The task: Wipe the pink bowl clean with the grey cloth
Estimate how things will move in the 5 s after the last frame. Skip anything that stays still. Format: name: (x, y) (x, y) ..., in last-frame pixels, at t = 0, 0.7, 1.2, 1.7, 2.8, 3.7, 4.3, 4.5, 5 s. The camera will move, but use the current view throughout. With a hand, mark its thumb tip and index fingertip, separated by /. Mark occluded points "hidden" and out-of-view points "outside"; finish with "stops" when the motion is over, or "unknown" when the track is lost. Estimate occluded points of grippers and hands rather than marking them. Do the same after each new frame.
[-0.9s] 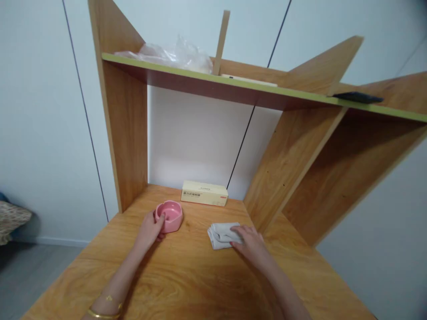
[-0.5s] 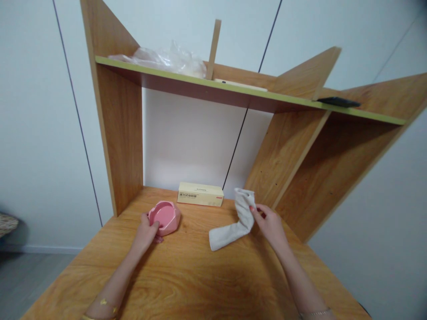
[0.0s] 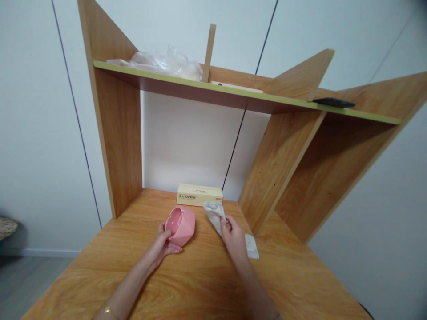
pink faceted bowl: (181, 226) (189, 232) (185, 229) (184, 224) (191, 245) (185, 231) (184, 232) (185, 232) (188, 227)
grey cloth: (220, 220) (233, 246) (227, 252) (219, 253) (216, 246) (229, 255) (226, 258) (227, 259) (212, 245)
left hand: (174, 230)/(172, 224) (183, 230)/(179, 224) (183, 231)/(179, 224) (180, 231)/(180, 233) (179, 240)/(175, 253) (179, 230)/(182, 238) (184, 236)/(186, 248) (182, 234)/(187, 245) (181, 229)/(183, 233)
right hand: (222, 219)/(219, 220) (208, 235)/(206, 225) (201, 243)/(198, 233) (190, 254)/(183, 249) (221, 230)/(221, 226) (202, 243)/(199, 241) (204, 245)/(204, 238) (203, 240)/(207, 232) (217, 235)/(219, 229)

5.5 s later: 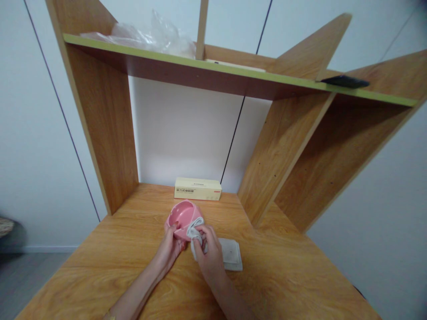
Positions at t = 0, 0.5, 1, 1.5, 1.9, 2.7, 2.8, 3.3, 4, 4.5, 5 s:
pink faceted bowl: (184, 219) (182, 223) (190, 247) (186, 238) (183, 230) (183, 218) (183, 218) (185, 221) (194, 229) stops
grey cloth: (225, 252) (205, 243) (217, 255) (213, 256) (205, 257) (199, 253) (224, 256) (203, 253) (212, 255) (211, 256) (207, 259)
left hand: (180, 223)/(180, 220) (178, 226)/(176, 220) (179, 234)/(182, 240) unknown
right hand: (197, 241)/(193, 232) (209, 231)/(204, 225) (213, 228)/(209, 223) (207, 228)/(204, 221) (201, 230)/(199, 225) (197, 238)/(195, 230) (193, 245)/(188, 237) (208, 233)/(206, 225) (215, 225)/(214, 220) (213, 228)/(211, 221) (204, 239)/(200, 232)

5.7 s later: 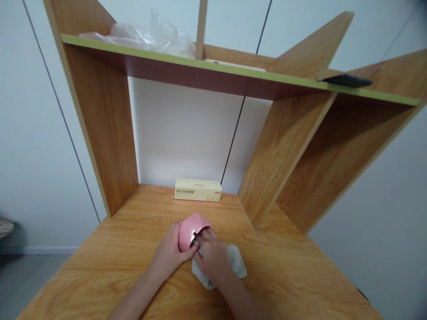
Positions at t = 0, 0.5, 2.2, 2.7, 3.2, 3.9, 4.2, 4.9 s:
left hand: (196, 245)/(189, 224) (191, 241)/(185, 222) (189, 248)/(184, 232) (190, 253)/(187, 222) (195, 244)/(191, 218) (192, 245)/(186, 220) (192, 244)/(187, 223) (193, 244)/(185, 230)
right hand: (198, 249)/(193, 244) (195, 248)/(188, 245) (191, 243)/(184, 243) (204, 243)/(199, 246) (196, 248)/(188, 246) (196, 246)/(190, 244) (194, 243)/(188, 240) (195, 243)/(187, 244)

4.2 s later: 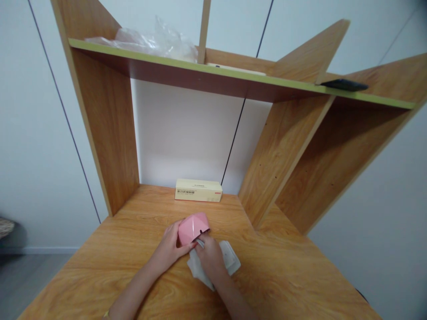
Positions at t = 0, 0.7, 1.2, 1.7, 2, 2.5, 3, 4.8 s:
left hand: (193, 244)/(187, 223) (194, 244)/(186, 230) (198, 251)/(190, 234) (202, 243)/(196, 217) (193, 243)/(188, 225) (192, 245)/(185, 233) (195, 252)/(185, 238) (190, 249)/(185, 235)
right hand: (195, 242)/(188, 240) (196, 243)/(187, 244) (204, 244)/(199, 245) unknown

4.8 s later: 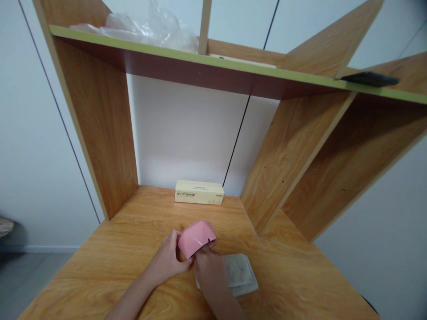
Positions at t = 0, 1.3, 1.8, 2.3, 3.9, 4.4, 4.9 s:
pink faceted bowl: (197, 239) (197, 243) (198, 241) (197, 240) (194, 236) (188, 232) (173, 217)
grey cloth: (236, 273) (237, 274) (238, 273) (238, 273) (237, 274) (225, 269) (193, 289)
left hand: (189, 258)/(185, 243) (192, 268)/(184, 248) (197, 266)/(191, 237) (196, 262)/(191, 238) (190, 256)/(183, 243) (184, 237)/(181, 231) (165, 221)/(169, 220)

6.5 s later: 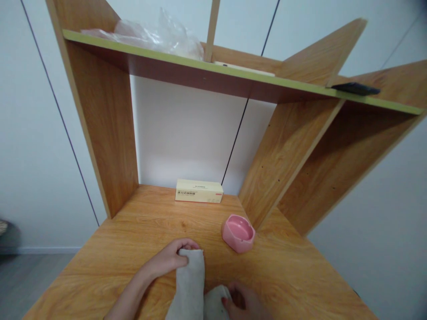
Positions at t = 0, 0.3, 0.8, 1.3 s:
grey cloth: (193, 290) (211, 282) (225, 288) (251, 270)
left hand: (183, 265)/(199, 254) (187, 250)/(192, 252) (216, 280)/(234, 257) (188, 245)/(195, 243)
right hand: (224, 298)/(226, 301) (236, 283)/(237, 289) (239, 276)/(237, 282) (270, 262)/(282, 257)

